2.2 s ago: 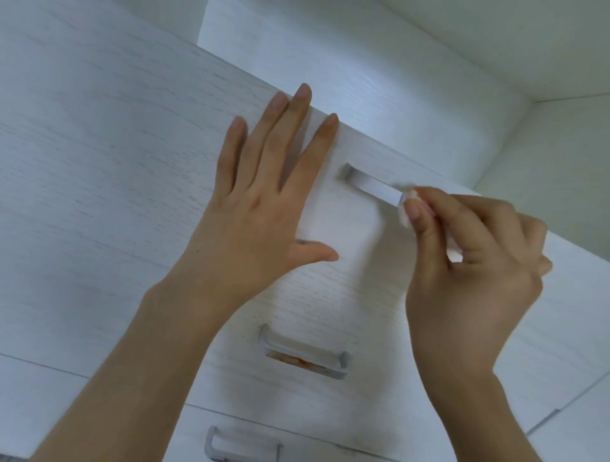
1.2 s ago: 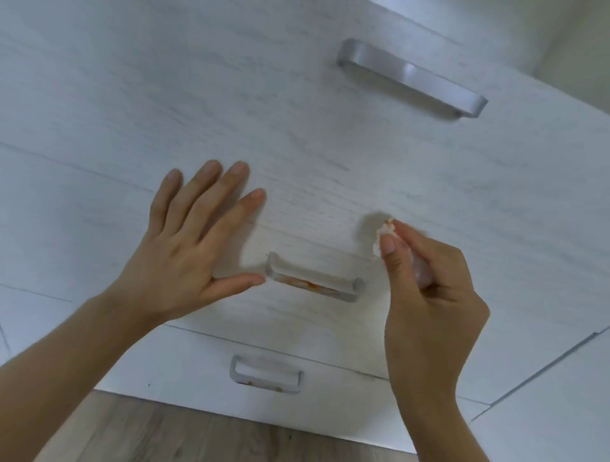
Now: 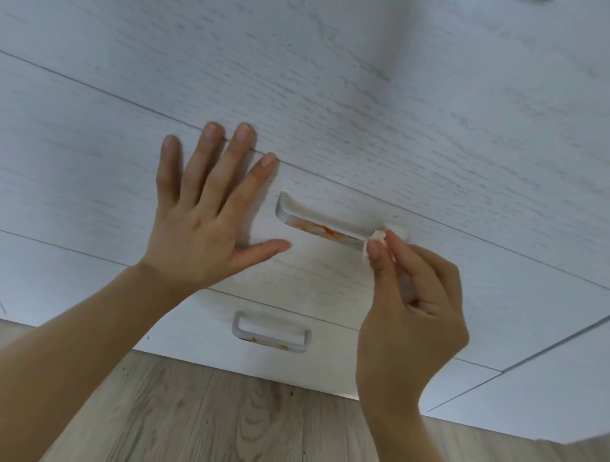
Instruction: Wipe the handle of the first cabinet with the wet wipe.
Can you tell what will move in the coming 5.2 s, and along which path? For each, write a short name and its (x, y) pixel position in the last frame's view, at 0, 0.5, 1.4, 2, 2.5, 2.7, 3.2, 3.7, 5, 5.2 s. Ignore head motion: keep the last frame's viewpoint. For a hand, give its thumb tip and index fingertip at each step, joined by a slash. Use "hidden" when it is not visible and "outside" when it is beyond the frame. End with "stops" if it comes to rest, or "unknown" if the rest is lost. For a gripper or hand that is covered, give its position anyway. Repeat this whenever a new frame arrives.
white wet wipe: (381, 247) (365, 229) (334, 234) (320, 223) (308, 224) (300, 220) (307, 223) (299, 221) (290, 213) (282, 206)
left hand: (290, 226)/(260, 136) (292, 226)/(257, 134) (290, 227)/(259, 136) (292, 227)/(260, 138) (292, 226)/(262, 138) (293, 227)/(263, 136) (286, 229)/(259, 138) (287, 226)/(261, 139) (281, 229)/(262, 156) (282, 227)/(261, 154)
right hand: (365, 245)/(388, 227) (365, 238)/(378, 221) (345, 231)/(345, 219) (330, 227)/(333, 210) (322, 225)/(323, 209) (313, 223)/(313, 209) (313, 226)/(321, 206) (304, 218)/(308, 202) (279, 204)/(289, 190) (280, 198)/(289, 192)

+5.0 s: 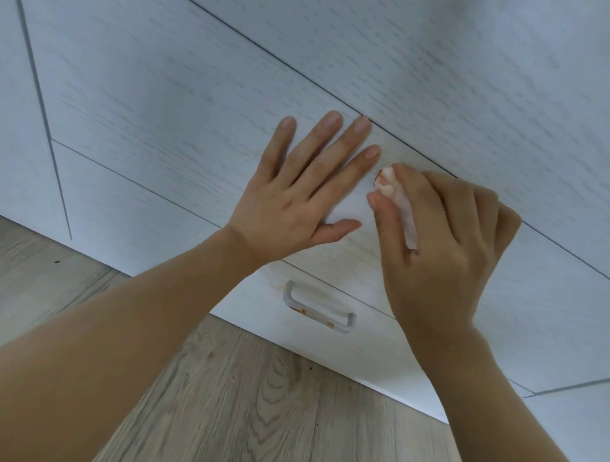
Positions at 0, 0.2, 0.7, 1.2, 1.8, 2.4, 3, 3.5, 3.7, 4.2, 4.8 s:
white wet wipe: (393, 193) (385, 184) (472, 263) (459, 279) (364, 334) (352, 334) (321, 319) (320, 316) (325, 318) (316, 307) (300, 302)
left hand: (364, 208)/(368, 129) (365, 207)/(367, 127) (360, 206)/(361, 128) (350, 203)/(357, 128) (277, 308)/(283, 246) (289, 310)/(284, 247) (289, 311)/(283, 249) (288, 310)/(284, 249) (288, 308)/(283, 242) stops
right hand: (385, 182)/(394, 169) (389, 176)/(394, 171) (493, 244)/(506, 228) (474, 265)/(486, 248) (362, 331)/(365, 320) (355, 332)/(361, 323) (333, 320)/(331, 313) (330, 316)/(328, 308) (332, 324)/(334, 306) (313, 309)/(322, 299) (308, 305)/(308, 292)

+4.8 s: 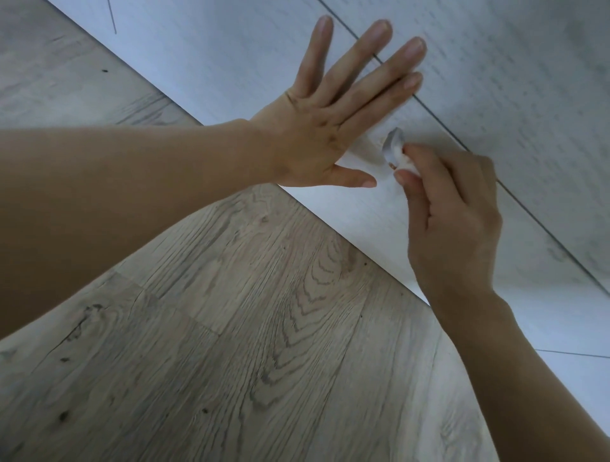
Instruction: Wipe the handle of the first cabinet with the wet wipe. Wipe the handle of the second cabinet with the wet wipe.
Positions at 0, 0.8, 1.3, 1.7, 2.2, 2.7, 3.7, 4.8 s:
white wet wipe: (403, 162) (407, 164) (412, 172) (395, 157) (416, 153) (398, 145) (497, 219) hidden
left hand: (383, 171)/(410, 56) (358, 166)/(396, 72) (364, 161)/(394, 76) (371, 163)/(397, 75) (360, 157)/(391, 78) (360, 150)/(395, 75) (342, 149)/(385, 76) unknown
right hand: (417, 166)/(417, 151) (406, 162)/(418, 149) (411, 173)/(423, 160) (400, 156)/(410, 146) (412, 148)/(416, 154) (395, 128)/(396, 138) (488, 219)/(493, 214) unknown

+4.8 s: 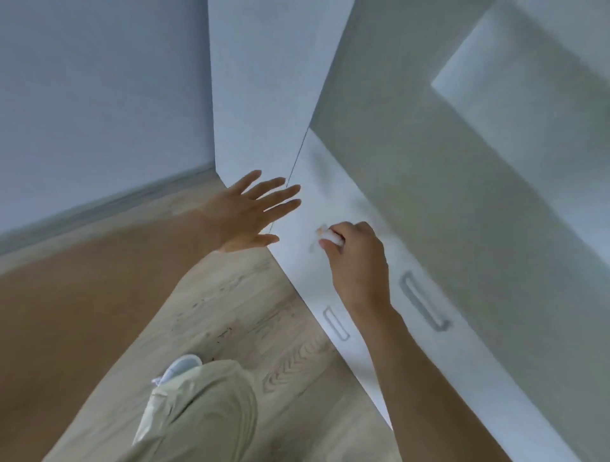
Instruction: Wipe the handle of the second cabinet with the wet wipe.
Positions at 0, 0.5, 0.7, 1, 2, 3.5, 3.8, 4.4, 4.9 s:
white wet wipe: (329, 236) outside outside outside outside outside outside outside outside
left hand: (284, 238)/(303, 195) outside outside outside outside outside outside outside outside
right hand: (325, 234)/(328, 231) outside outside outside outside outside outside outside outside

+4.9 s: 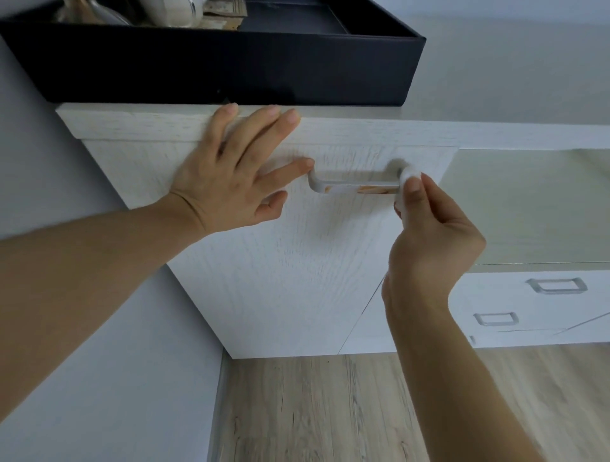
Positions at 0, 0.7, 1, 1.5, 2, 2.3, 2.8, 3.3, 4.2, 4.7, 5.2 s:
white wet wipe: (406, 186) (411, 196) (400, 201) (364, 201) (373, 195) (381, 195) (362, 195) (377, 192) (366, 197) (350, 195) (327, 201)
left hand: (283, 177)/(307, 136) (283, 176)/(306, 135) (284, 178)/(308, 138) (285, 179)/(309, 138) (285, 180)/(308, 139) (286, 181)/(311, 138) (285, 182)/(310, 139) (272, 167)/(304, 137) (271, 177)/(301, 140) stops
right hand: (414, 176)/(417, 170) (407, 198)/(415, 189) (391, 199)/(399, 194) (370, 201)/(372, 195) (373, 193)/(380, 188) (383, 191)/(388, 189) (364, 191)/(367, 187) (370, 185)/(373, 180) (358, 188)/(361, 188) (346, 189)/(347, 193) (318, 192)/(319, 201)

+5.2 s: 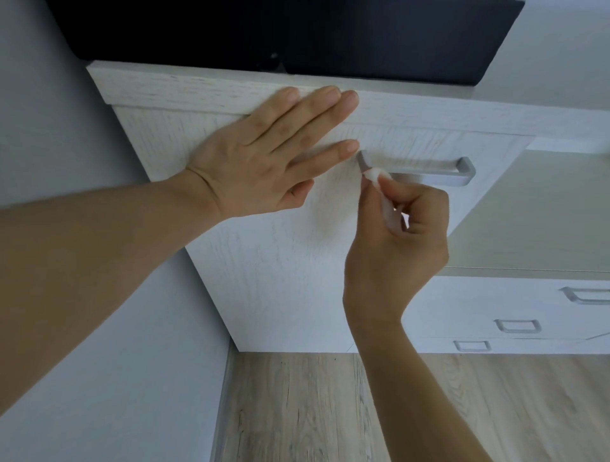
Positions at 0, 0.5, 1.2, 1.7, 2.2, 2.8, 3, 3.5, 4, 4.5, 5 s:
white wet wipe: (382, 191) (370, 183) (478, 157) (419, 179) outside hidden hidden hidden hidden hidden hidden
left hand: (314, 165)/(358, 122) (314, 165)/(359, 123) (311, 164)/(355, 121) (310, 165)/(352, 120) (305, 132)/(328, 58) unknown
right hand: (371, 180)/(374, 189) (361, 172)/(369, 183) (482, 156)/(473, 151) (424, 185)/(426, 173) outside unknown

